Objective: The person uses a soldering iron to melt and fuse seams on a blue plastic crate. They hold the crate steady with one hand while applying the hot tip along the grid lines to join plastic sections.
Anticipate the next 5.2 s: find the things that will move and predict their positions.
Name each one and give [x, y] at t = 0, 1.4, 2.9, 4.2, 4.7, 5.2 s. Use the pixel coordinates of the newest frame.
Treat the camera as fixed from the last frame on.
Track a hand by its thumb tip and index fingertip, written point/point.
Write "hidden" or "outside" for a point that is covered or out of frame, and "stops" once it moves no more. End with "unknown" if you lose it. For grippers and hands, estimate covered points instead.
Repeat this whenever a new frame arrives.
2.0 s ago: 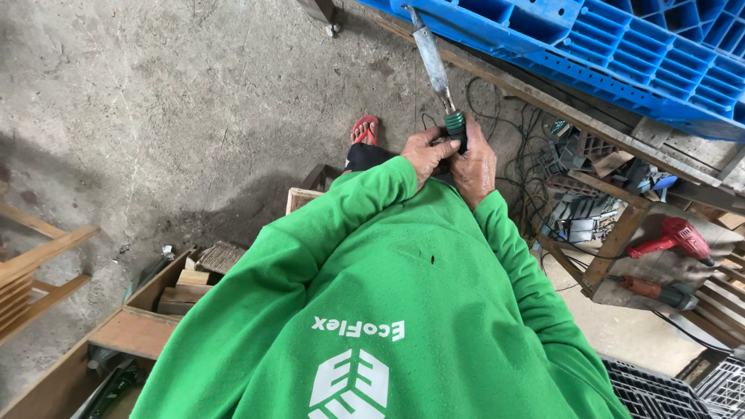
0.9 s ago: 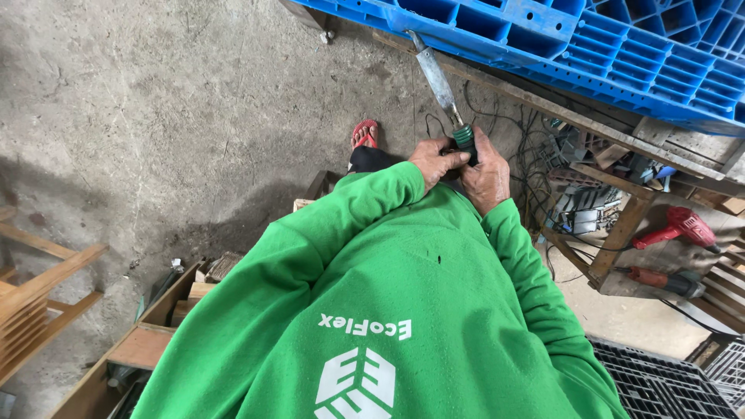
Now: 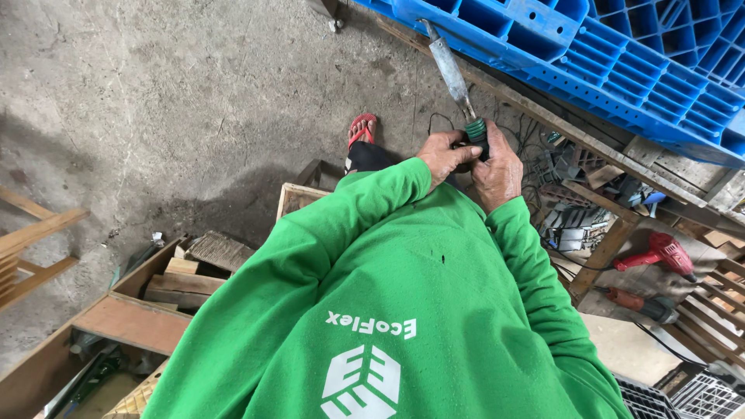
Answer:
green-handled soldering iron: [461, 98] [600, 145] [515, 52] [551, 86] [575, 85] [556, 293]
large blue plastic pallet crate: [611, 58] [611, 58] [611, 58] [611, 58] outside outside
left hand: [476, 151]/[480, 143] [455, 145]/[459, 126] outside outside [500, 99]/[499, 95] [567, 173]/[531, 161]
right hand: [474, 152]/[488, 118] [540, 181]/[557, 166] [449, 101]/[478, 77] [483, 104]/[507, 86] [497, 137]/[521, 120] [492, 276]/[517, 272]

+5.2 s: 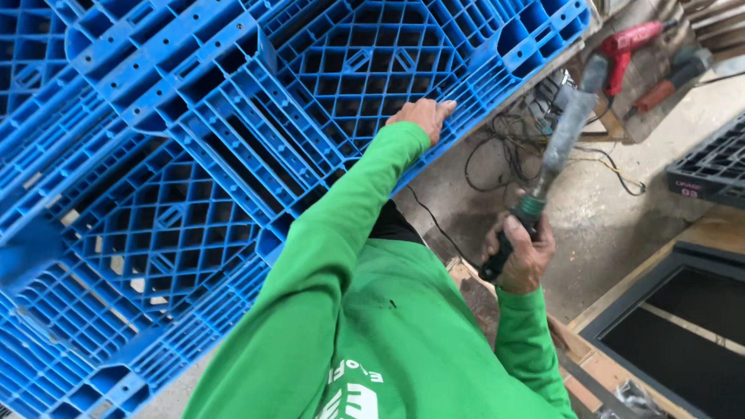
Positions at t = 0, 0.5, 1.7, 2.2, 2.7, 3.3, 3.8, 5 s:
green-handled soldering iron: [551, 169] [604, 99] outside outside outside [361, 119] [359, 110] [352, 71]
large blue plastic pallet crate: [198, 151] [229, 125] [198, 96] [198, 96] [198, 96] [286, 258] [307, 230] [256, 217]
left hand: [453, 103]/[434, 119] [358, 176]/[360, 170] [423, 81]/[389, 34] outside [373, 164]/[351, 157] [372, 201]/[309, 218] [324, 295]/[314, 319] [323, 310]/[329, 289]
right hand: [506, 218]/[516, 190] [559, 148]/[566, 142] [576, 68]/[579, 54] [594, 28]/[592, 8] [475, 48]/[459, 28] [404, 142]/[395, 131] [397, 140]/[381, 122] [383, 110]/[374, 96]

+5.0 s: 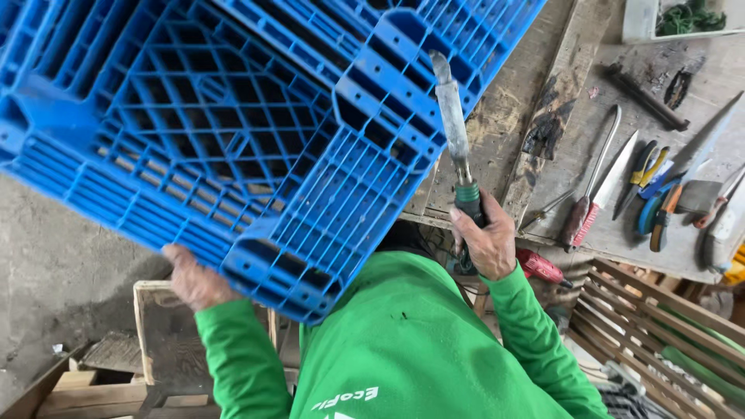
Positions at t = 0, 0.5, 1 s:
green-handled soldering iron: [460, 161] [463, 136] [493, 160]
right hand: [442, 204]/[445, 189] [446, 197]/[448, 187] [465, 199]/[471, 180]

